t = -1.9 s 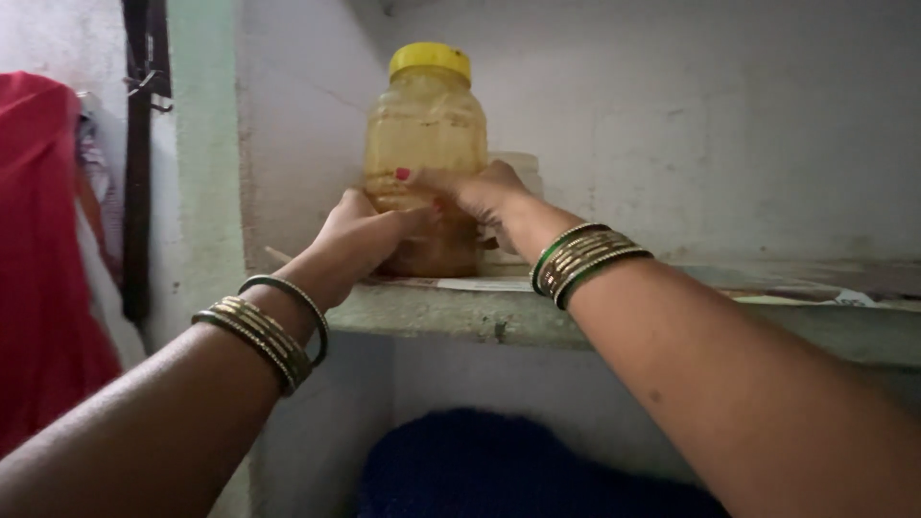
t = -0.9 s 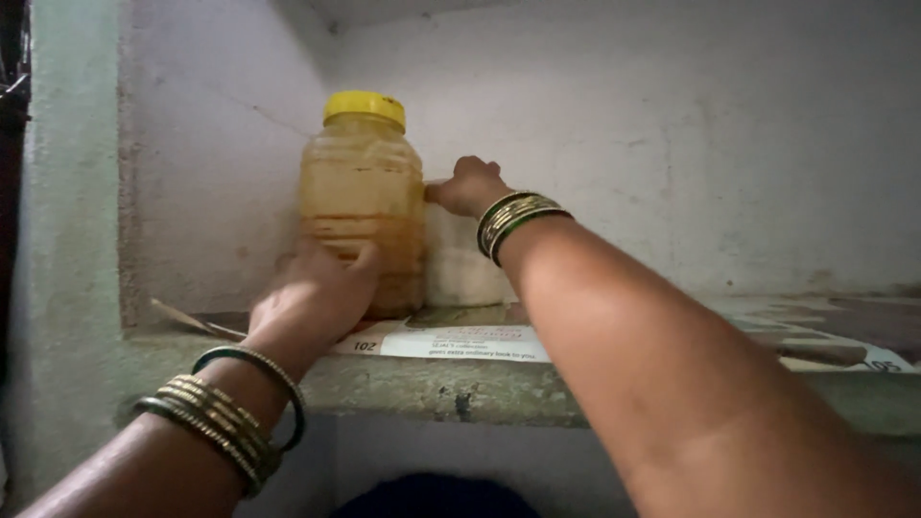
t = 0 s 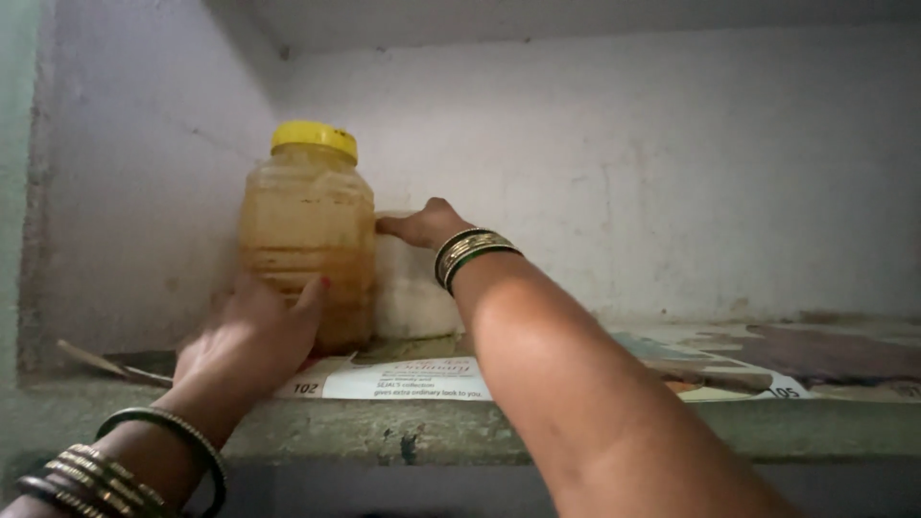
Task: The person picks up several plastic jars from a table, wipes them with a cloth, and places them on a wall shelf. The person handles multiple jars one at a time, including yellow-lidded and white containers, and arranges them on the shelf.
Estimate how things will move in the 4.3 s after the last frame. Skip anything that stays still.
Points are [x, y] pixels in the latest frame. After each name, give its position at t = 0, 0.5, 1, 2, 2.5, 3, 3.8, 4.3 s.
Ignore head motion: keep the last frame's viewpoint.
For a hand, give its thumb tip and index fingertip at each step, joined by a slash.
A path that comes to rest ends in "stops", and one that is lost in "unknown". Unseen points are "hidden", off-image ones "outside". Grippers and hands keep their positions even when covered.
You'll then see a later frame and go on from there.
yellow-lidded amber plastic jar: [307, 239] [314, 236] [355, 239] [384, 236] [390, 240] [398, 239] [391, 248] [391, 248]
white plastic container: [416, 276] [441, 273] [469, 271] [491, 264] [498, 266] [504, 266] [517, 278] [517, 278]
left hand: [321, 282]/[263, 304] [326, 280]/[258, 294] [348, 311]/[321, 290] [375, 322]/[371, 300] [386, 324]/[378, 319] [394, 323]/[384, 321] [388, 306]/[371, 269] [202, 274]/[200, 282]
right hand: [369, 226]/[429, 216] [396, 221]/[450, 215] [426, 219]/[482, 220] [450, 268]/[533, 220] [457, 269]/[533, 217] [485, 259]/[506, 230] [437, 224]/[458, 225] [264, 225]/[282, 230]

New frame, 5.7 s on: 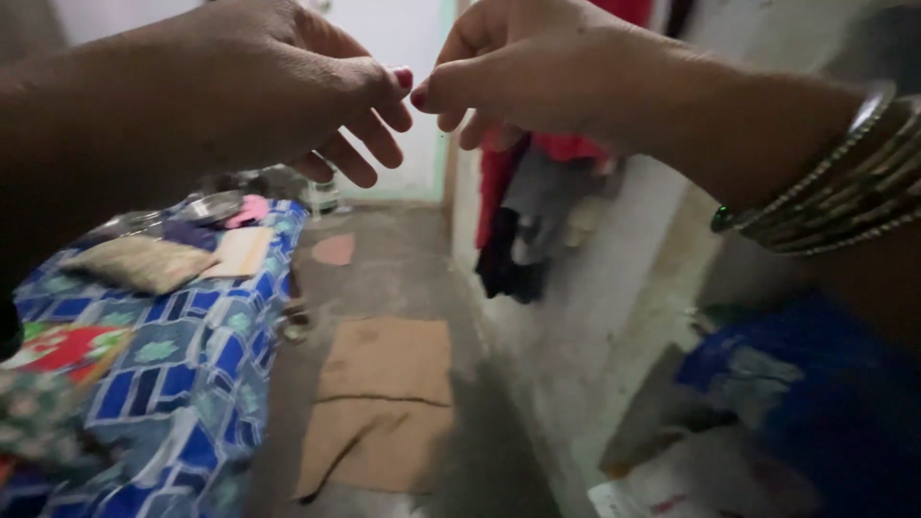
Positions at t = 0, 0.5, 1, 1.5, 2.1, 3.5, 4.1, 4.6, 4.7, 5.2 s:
pink-lidded clear plastic jar: hidden hidden outside outside outside outside outside [52, 327] [62, 331] [89, 336]
green patterned cloth: [40, 417] [40, 417] [40, 417] [40, 417] [40, 417] [40, 417] [40, 417] outside [3, 451] [0, 405]
left hand: [382, 77]/[400, 121] outside/[43, 182] outside outside outside outside outside outside [13, 420]/[7, 436] outside
right hand: [424, 94]/[448, 100] [28, 155]/[87, 165] outside outside outside outside outside outside/[12, 271] outside/[29, 269] [28, 361]/[55, 288]

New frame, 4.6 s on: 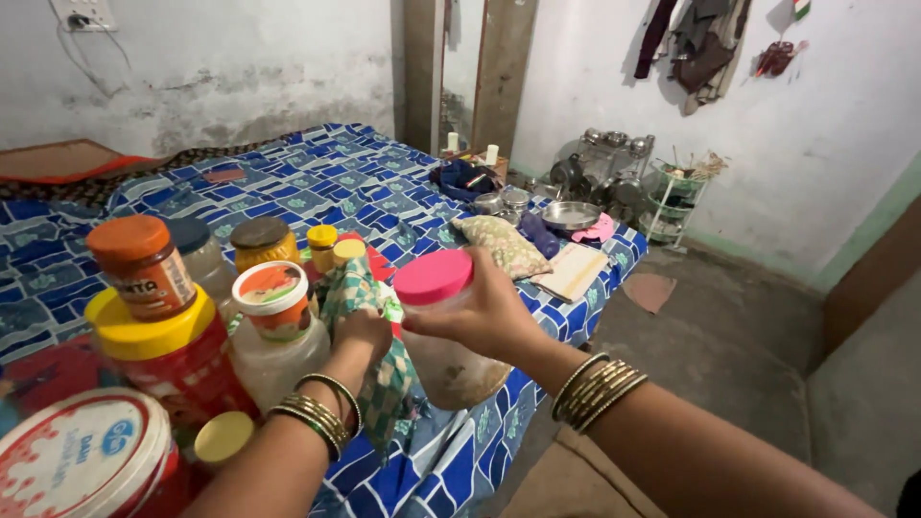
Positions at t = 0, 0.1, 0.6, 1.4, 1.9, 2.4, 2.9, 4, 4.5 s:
pink-lidded clear plastic jar: [452, 331] [455, 336] [465, 343] [465, 350] [456, 328] [454, 325] [435, 309] [425, 304] [419, 299]
green patterned cloth: [374, 353] [376, 352] [392, 352] [404, 380] [413, 388] [421, 392] [417, 396] [404, 385] [414, 390]
left hand: [386, 325]/[380, 330] [390, 330]/[382, 336] [390, 286]/[384, 283] [470, 288]/[462, 263] [411, 266]/[405, 264] [404, 271]/[411, 280] [368, 256]/[404, 267] [326, 232]/[383, 233] [334, 243]/[358, 237]
right hand: [409, 323]/[453, 259] [415, 329]/[462, 260] [423, 339]/[466, 279] [439, 316]/[458, 294] [414, 350]/[443, 272] [416, 312]/[451, 259] [401, 280]/[422, 239] [403, 251]/[405, 235] [382, 278]/[417, 236]

